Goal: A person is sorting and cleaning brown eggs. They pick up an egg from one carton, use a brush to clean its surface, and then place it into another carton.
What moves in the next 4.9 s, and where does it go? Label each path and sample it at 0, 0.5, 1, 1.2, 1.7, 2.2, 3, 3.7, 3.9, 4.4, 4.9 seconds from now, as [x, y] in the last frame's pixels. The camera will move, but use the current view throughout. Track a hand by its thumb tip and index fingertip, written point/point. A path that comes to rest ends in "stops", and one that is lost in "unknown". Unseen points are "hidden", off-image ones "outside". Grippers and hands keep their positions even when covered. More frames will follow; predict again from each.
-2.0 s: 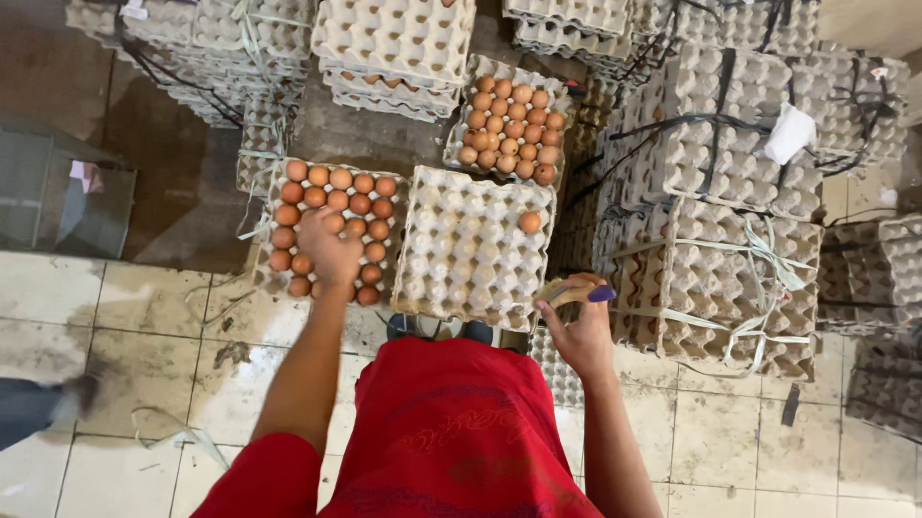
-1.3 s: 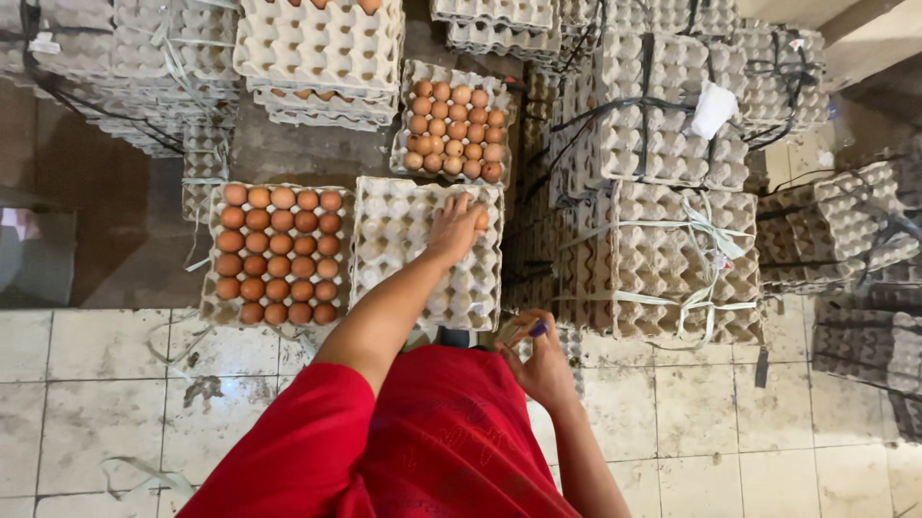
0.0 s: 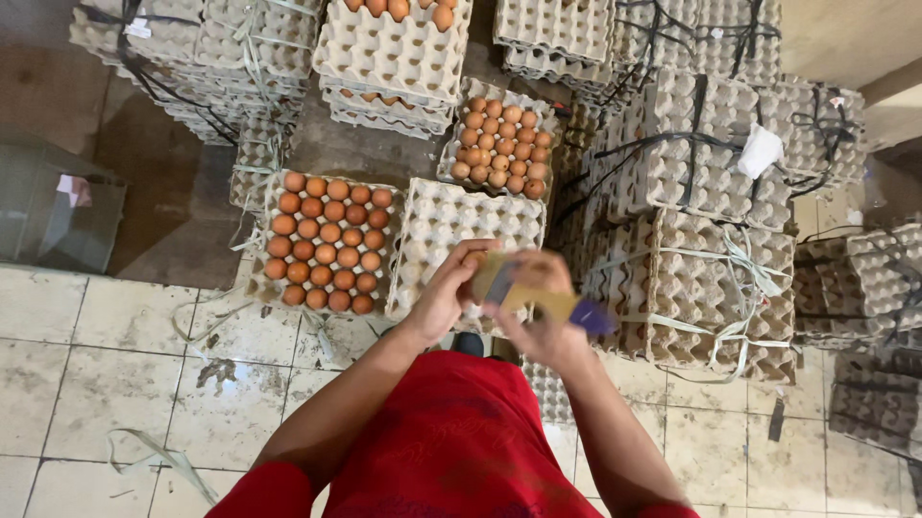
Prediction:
paintbrush with purple-tipped handle: [539, 295] [524, 309] [538, 304] [563, 277] [545, 292] [574, 280] [589, 257] [527, 272] [556, 259] [544, 277] [551, 285]
brown egg: [473, 268] [478, 265] [483, 263] [485, 262] [484, 259] [483, 256] [471, 242] [456, 266] [356, 266] [269, 289] [269, 288]
left hand: [474, 261]/[498, 243] [474, 251]/[496, 238] [478, 251]/[496, 238] [471, 246]/[491, 238] [469, 243]/[494, 248] [496, 280]/[494, 229] [482, 262]/[476, 225] [455, 260]/[455, 249] [370, 273]/[351, 251] [281, 290]/[265, 283] [274, 287]/[266, 283]
right hand: [485, 298]/[507, 291] [472, 316]/[495, 312] [495, 293]/[523, 272] [508, 276]/[536, 269] [496, 294]/[518, 295] [508, 297]/[536, 267] [524, 255]/[548, 261] [482, 275]/[506, 277] [510, 266]/[535, 267] [502, 292]/[525, 294] [510, 298]/[532, 299]

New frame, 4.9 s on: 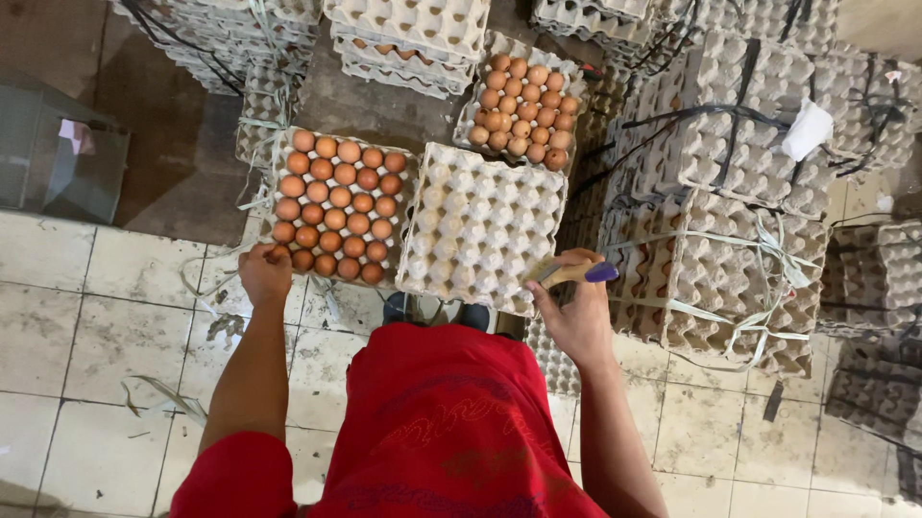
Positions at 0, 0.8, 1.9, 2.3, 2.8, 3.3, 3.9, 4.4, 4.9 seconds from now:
paintbrush with purple-tipped handle: [572, 272] [576, 270] [565, 265] [570, 266] [562, 258] [514, 244] [549, 259] [556, 264] [556, 265]
cardboard egg tray: [481, 229] [481, 229] [483, 231] [484, 229] [466, 214] [382, 197] [320, 196] stops
left hand: [281, 252]/[273, 248] [352, 235]/[331, 232] [423, 257]/[402, 241] [422, 262]/[401, 245] [406, 242]/[377, 239] [334, 218]/[309, 219] [258, 206]/[237, 208] [265, 203]/[237, 198] [265, 207]/[244, 196]
right hand: [527, 283]/[551, 285] [536, 282]/[559, 265] [546, 289]/[549, 276] [547, 294]/[550, 277] [536, 293]/[541, 265] [498, 278]/[497, 253] [529, 290]/[529, 278] [536, 296]/[537, 276] [538, 296]/[539, 276]

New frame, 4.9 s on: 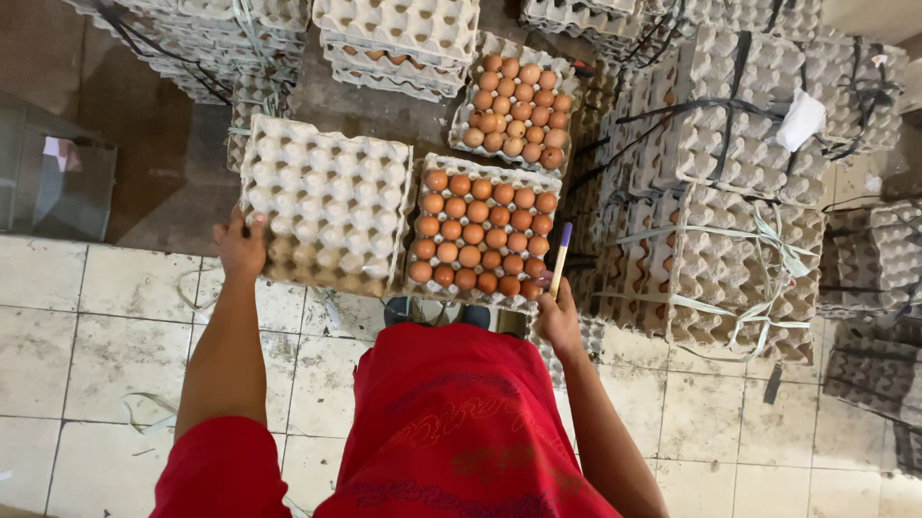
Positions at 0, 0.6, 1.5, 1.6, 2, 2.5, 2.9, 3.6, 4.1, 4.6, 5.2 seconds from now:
paintbrush with purple-tipped handle: [559, 265] [553, 260] [525, 233] [532, 233] [565, 232] [562, 240] [569, 252] [563, 254] [564, 257] [560, 261] [572, 272]
cardboard egg tray: [324, 204] [327, 206] [385, 215] [395, 212] [453, 204] [315, 200] [317, 208] [325, 210] [330, 213] stops
left hand: [262, 219]/[240, 209] [264, 213]/[239, 206] [360, 225]/[392, 223] [354, 235]/[394, 228] [398, 248]/[379, 246] [295, 261]/[296, 253] [299, 266]/[292, 265] [300, 266]/[290, 276] [313, 267]/[295, 288] [391, 256]/[354, 215] [433, 275]/[432, 270]
right hand: [542, 296]/[542, 276] [540, 294]/[537, 277] [494, 248]/[498, 233] [500, 249]/[506, 233] [526, 240]/[537, 238] [532, 249]/[536, 248] [540, 263]/[543, 259] [535, 266]/[536, 262] [533, 268]/[535, 266] [533, 275]/[534, 273] [544, 287]/[544, 285]

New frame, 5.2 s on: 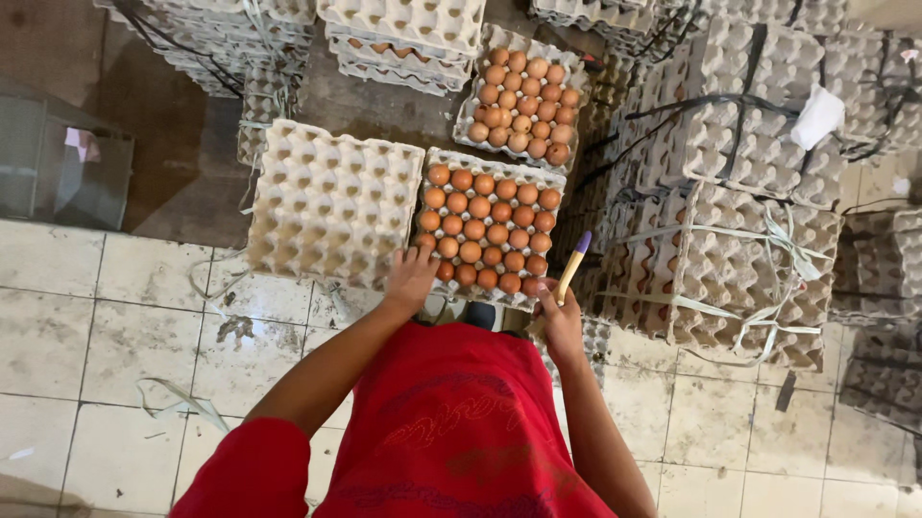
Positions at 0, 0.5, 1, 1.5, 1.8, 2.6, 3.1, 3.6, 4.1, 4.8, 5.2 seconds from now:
paintbrush with purple-tipped handle: [571, 270] [560, 263] [569, 257] [581, 261] [571, 262] [554, 284] [558, 304] [556, 288] [528, 287] [528, 262] [512, 273]
brown egg: hidden hidden [468, 223] [492, 263] [485, 274] [484, 282] [483, 276] [481, 277] hidden hidden hidden
left hand: [433, 272]/[432, 267] [426, 269]/[428, 256] [473, 227]/[470, 198] [485, 254]/[500, 242] [479, 252]/[495, 245] [482, 261]/[488, 260] [478, 250]/[493, 250] [476, 253]/[485, 253] [468, 248]/[475, 242] [472, 228]/[480, 234] [456, 226]/[470, 220]
right hand: [542, 285]/[542, 283] [532, 280]/[533, 277] [542, 286]/[544, 269] [522, 281]/[557, 252] [506, 279]/[537, 268] [512, 293]/[533, 293] [499, 327]/[524, 304] [503, 311]/[533, 282] [476, 298]/[499, 299] [481, 267]/[503, 278] [468, 294]/[486, 292]

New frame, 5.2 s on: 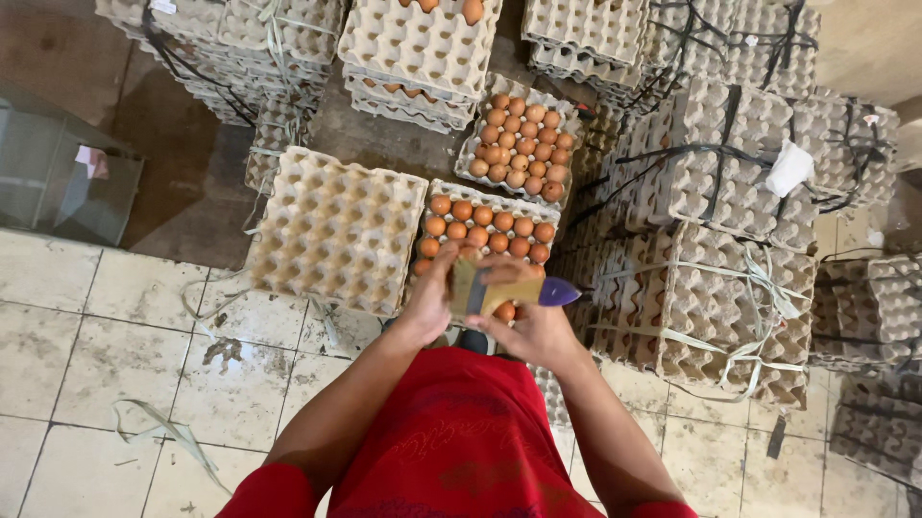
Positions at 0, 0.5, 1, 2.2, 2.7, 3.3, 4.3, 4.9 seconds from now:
paintbrush with purple-tipped handle: [510, 291] [567, 258] [547, 257] [536, 243] [562, 306] [558, 312] [537, 316] [540, 316]
brown egg: hidden [476, 262] [473, 273] [460, 258] [377, 191] stops
brown egg: [422, 268] [422, 268] [422, 268] [422, 268] [422, 268] [422, 268] hidden [471, 236]
left hand: [456, 249]/[469, 244] [482, 266]/[485, 232] [492, 291]/[482, 249] [453, 246]/[463, 255] [389, 202]/[374, 182] [392, 202]/[383, 182] [427, 270]/[432, 262] [452, 227]/[470, 225]
right hand: [467, 309]/[485, 308] [504, 281]/[531, 248] [488, 254]/[509, 264] [508, 245]/[528, 236] [532, 316]/[554, 311] [531, 318]/[550, 320] [514, 331]/[532, 307] [519, 328]/[537, 304]

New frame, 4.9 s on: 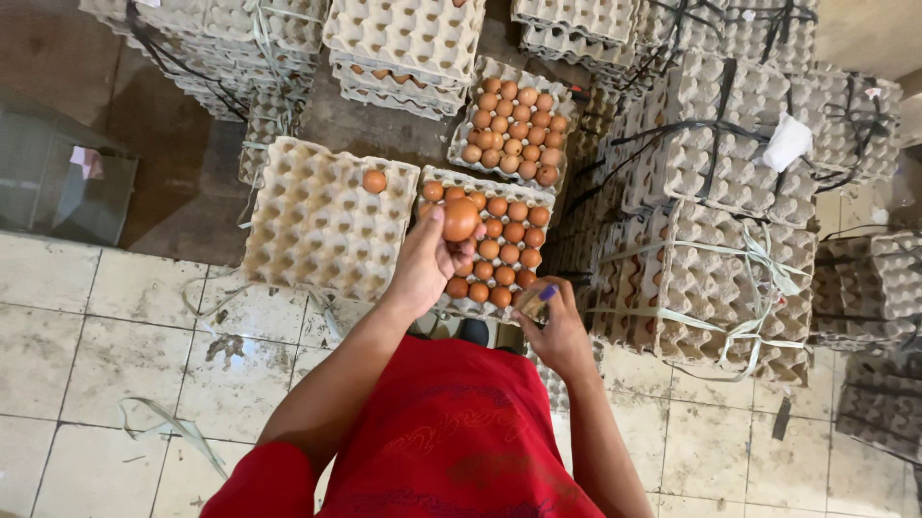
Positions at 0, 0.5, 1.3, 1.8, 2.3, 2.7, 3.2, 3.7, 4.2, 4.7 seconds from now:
paintbrush with purple-tipped handle: [534, 299] [588, 304] [561, 280] [496, 314] [505, 308] [510, 307] [583, 287] [586, 296] [583, 281] [580, 300]
brown egg: [460, 219] [495, 260] [470, 265] hidden hidden hidden [453, 277] [465, 271] stops
left hand: [441, 210]/[460, 209] [488, 273]/[496, 245] [490, 290]/[492, 246] [454, 233]/[472, 235] [457, 251]/[471, 246] [452, 262]/[472, 254] [478, 290]/[463, 254] [474, 282]/[475, 245] [482, 285]/[480, 249] [458, 261]/[476, 265]
right hand: [514, 313]/[531, 287] [516, 307]/[547, 304] [489, 293]/[524, 291] [446, 331]/[470, 328] [450, 315]/[486, 320] [463, 314]/[484, 307] [512, 284]/[554, 262] [504, 307]/[542, 275] [506, 283]/[539, 271] [500, 299]/[538, 276]

